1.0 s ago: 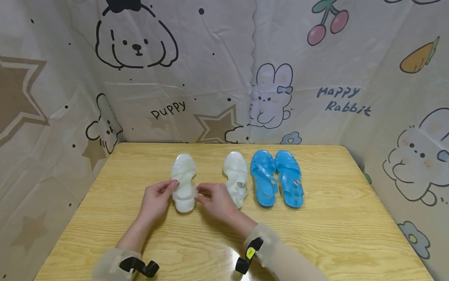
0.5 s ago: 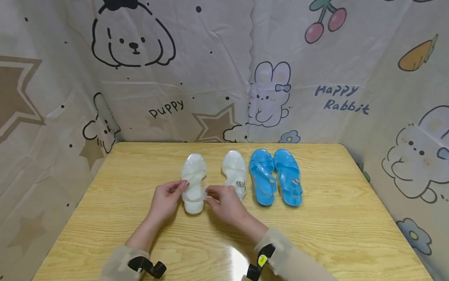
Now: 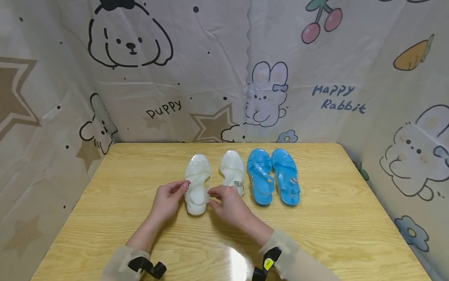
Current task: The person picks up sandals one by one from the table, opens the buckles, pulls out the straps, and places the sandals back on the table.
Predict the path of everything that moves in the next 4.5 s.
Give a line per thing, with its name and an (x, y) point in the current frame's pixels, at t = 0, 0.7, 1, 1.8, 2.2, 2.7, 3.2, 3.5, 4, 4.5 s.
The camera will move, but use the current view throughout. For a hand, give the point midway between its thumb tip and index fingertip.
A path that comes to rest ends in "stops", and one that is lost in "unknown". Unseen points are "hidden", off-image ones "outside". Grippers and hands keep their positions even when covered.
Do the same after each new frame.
left hand: (189, 182) (189, 191) (188, 192) (189, 191) (190, 190) (187, 192) (190, 189) (193, 188) stops
right hand: (209, 195) (189, 187) (192, 189) (192, 189) (192, 190) (192, 190) (193, 189) (194, 188) (195, 179) (192, 185)

